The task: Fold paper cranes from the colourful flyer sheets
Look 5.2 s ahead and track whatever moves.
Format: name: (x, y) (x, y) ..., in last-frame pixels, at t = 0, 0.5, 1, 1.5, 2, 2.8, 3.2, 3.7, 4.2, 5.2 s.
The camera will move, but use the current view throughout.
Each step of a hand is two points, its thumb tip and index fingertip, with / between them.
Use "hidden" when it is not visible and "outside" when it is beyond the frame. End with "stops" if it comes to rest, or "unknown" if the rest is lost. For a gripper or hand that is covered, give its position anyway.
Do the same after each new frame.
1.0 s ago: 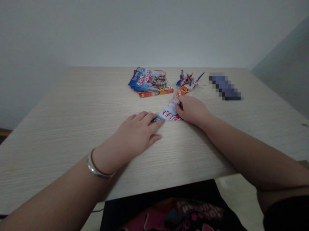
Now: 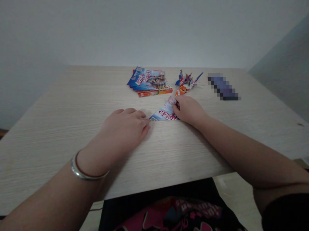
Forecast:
square colourful flyer sheet: (169, 112) (171, 110) (171, 110) (166, 109) (167, 110) (164, 111) (161, 108) (169, 109) (171, 109) (168, 104)
left hand: (149, 124)/(146, 127) (165, 132)/(166, 116) (166, 135)/(169, 118) (163, 132)/(166, 117) (161, 131)/(165, 118) (159, 120)/(156, 117) (153, 119)/(152, 118) (164, 111)/(159, 115) (167, 111)/(163, 114) (147, 106)/(144, 110)
right hand: (174, 105)/(174, 106) (175, 104)/(173, 100) (176, 107)/(173, 105) (170, 117)/(166, 102) (182, 117)/(177, 101) (184, 119)/(173, 116) (168, 117)/(165, 116) (174, 113)/(172, 113) (176, 111)/(173, 109) (190, 103)/(188, 102)

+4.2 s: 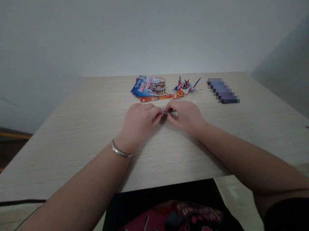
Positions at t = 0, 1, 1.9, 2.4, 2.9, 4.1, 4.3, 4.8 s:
square colourful flyer sheet: (164, 112) (162, 108) (159, 114) (160, 114) (167, 112) (162, 114) (163, 114) (165, 124)
left hand: (160, 114)/(158, 117) (144, 111)/(142, 114) (153, 118)/(152, 121) (146, 117)/(146, 120) (132, 117)/(131, 118) (149, 119)/(154, 105) (150, 110)/(155, 110) (150, 124)/(162, 120)
right hand: (168, 114)/(166, 113) (182, 107)/(180, 106) (164, 116)/(162, 118) (172, 113)/(172, 115) (182, 106)/(184, 107) (173, 113)/(171, 109) (175, 113)/(172, 116) (177, 126)/(168, 120)

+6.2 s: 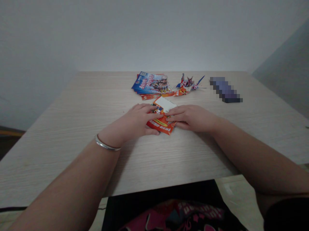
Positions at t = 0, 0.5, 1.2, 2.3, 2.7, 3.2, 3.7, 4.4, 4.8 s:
square colourful flyer sheet: (164, 116) (166, 111) (167, 112) (166, 117) (166, 118) (166, 119) (167, 121) (170, 123) (172, 121)
left hand: (158, 133)/(162, 116) (162, 116)/(159, 105) (162, 116)/(155, 91) (161, 110)/(166, 107) (162, 110)/(165, 113) (164, 109)/(161, 118) (166, 111)/(165, 119) (166, 112)/(165, 121) (166, 113)/(162, 122)
right hand: (174, 124)/(166, 123) (173, 117)/(175, 122) (171, 111)/(175, 114) (166, 111)/(169, 106) (166, 109)/(165, 104) (165, 109)/(165, 109) (166, 108)/(165, 109) (167, 108)/(167, 110) (170, 105)/(172, 106)

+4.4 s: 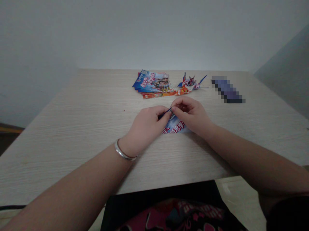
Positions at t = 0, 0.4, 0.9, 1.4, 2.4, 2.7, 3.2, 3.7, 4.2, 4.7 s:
square colourful flyer sheet: (174, 124) (176, 122) (174, 121) (180, 116) (179, 113) (180, 113) (178, 112) (176, 111) stops
left hand: (170, 113)/(169, 122) (170, 114)/(166, 123) (166, 117)/(167, 104) (175, 134)/(178, 120) (178, 138)/(177, 121) (177, 133)/(177, 121) (177, 132)/(180, 123) (174, 130)/(176, 120) (171, 129)/(167, 124) (171, 131)/(167, 120)
right hand: (172, 109)/(172, 110) (175, 105)/(177, 107) (173, 105)/(176, 107) (178, 102)/(178, 105) (179, 99)/(180, 101) (179, 99)/(180, 101) (179, 98)/(179, 100) (178, 97)/(178, 99) (177, 98)/(177, 100) (176, 98)/(176, 99)

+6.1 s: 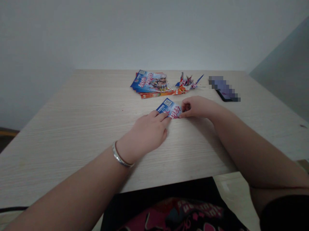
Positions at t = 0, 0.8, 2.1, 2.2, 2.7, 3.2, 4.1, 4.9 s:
square colourful flyer sheet: (169, 110) (171, 111) (168, 109) (168, 109) (170, 106) (169, 102) (165, 110) (177, 110)
left hand: (168, 128)/(169, 122) (168, 127)/(169, 123) (166, 111)/(163, 114) (167, 111)/(162, 115) (157, 106)/(154, 111) (153, 104)/(151, 108) (154, 113)/(155, 115) (141, 115)/(141, 116)
right hand: (178, 118)/(183, 114) (200, 118)/(199, 113) (172, 112)/(170, 113) (171, 112)/(170, 114) (184, 107)/(182, 107) (188, 100)/(185, 97) (176, 113)/(174, 116) (194, 109)/(196, 109)

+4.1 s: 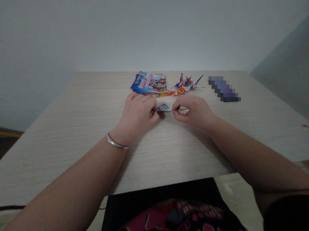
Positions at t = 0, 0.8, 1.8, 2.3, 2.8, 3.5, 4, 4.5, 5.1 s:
square colourful flyer sheet: (165, 108) (176, 108) (171, 110) (171, 108) (170, 108) (165, 111) (168, 114) (162, 108) (162, 109)
left hand: (154, 111)/(154, 113) (141, 113)/(141, 115) (156, 118)/(156, 112) (152, 114)/(156, 114) (161, 115)/(161, 108) (150, 111)/(155, 88) (152, 119)/(157, 115) (151, 111)/(149, 103) (157, 117)/(154, 116)
right hand: (175, 111)/(174, 114) (193, 107)/(195, 107) (181, 114)/(173, 98) (180, 107)/(175, 99) (180, 108)/(176, 110) (183, 114)/(179, 116) (184, 118)/(182, 115) (179, 110)/(174, 104) (171, 116)/(168, 116)

